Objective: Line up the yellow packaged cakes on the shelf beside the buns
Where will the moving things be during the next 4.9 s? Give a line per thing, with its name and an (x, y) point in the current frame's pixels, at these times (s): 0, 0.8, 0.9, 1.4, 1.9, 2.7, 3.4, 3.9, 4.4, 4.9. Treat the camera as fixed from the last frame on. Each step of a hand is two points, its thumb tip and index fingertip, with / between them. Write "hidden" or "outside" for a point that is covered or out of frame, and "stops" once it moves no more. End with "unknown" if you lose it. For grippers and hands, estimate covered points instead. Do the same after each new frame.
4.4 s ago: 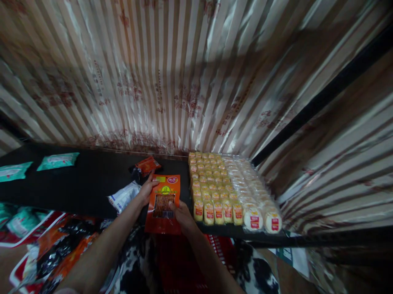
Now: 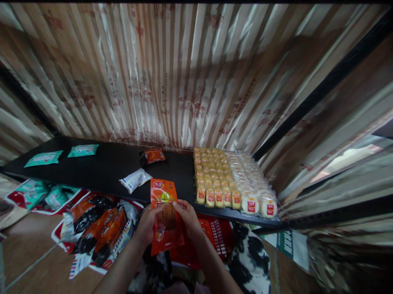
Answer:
orange flat snack-stick packet: (166, 215) (173, 207) (173, 205) (171, 195) (174, 189) (176, 184) (181, 174) (181, 167) (184, 161) (184, 155)
left hand: (167, 206)/(169, 204) (171, 203)/(172, 199) (171, 203)/(171, 199) (166, 194)/(165, 191) (167, 190)/(168, 186) (167, 188)/(169, 181) (169, 182)/(172, 174) (173, 174)/(176, 170) (177, 168)/(178, 164) (178, 162)/(179, 160)
right hand: (173, 203)/(175, 202) (179, 196)/(182, 196) (180, 194)/(182, 195) (179, 197)/(179, 196) (182, 195)/(186, 186) (185, 192)/(181, 189) (185, 186)/(185, 180) (184, 179)/(186, 173) (185, 172)/(188, 167) (186, 166)/(190, 161)

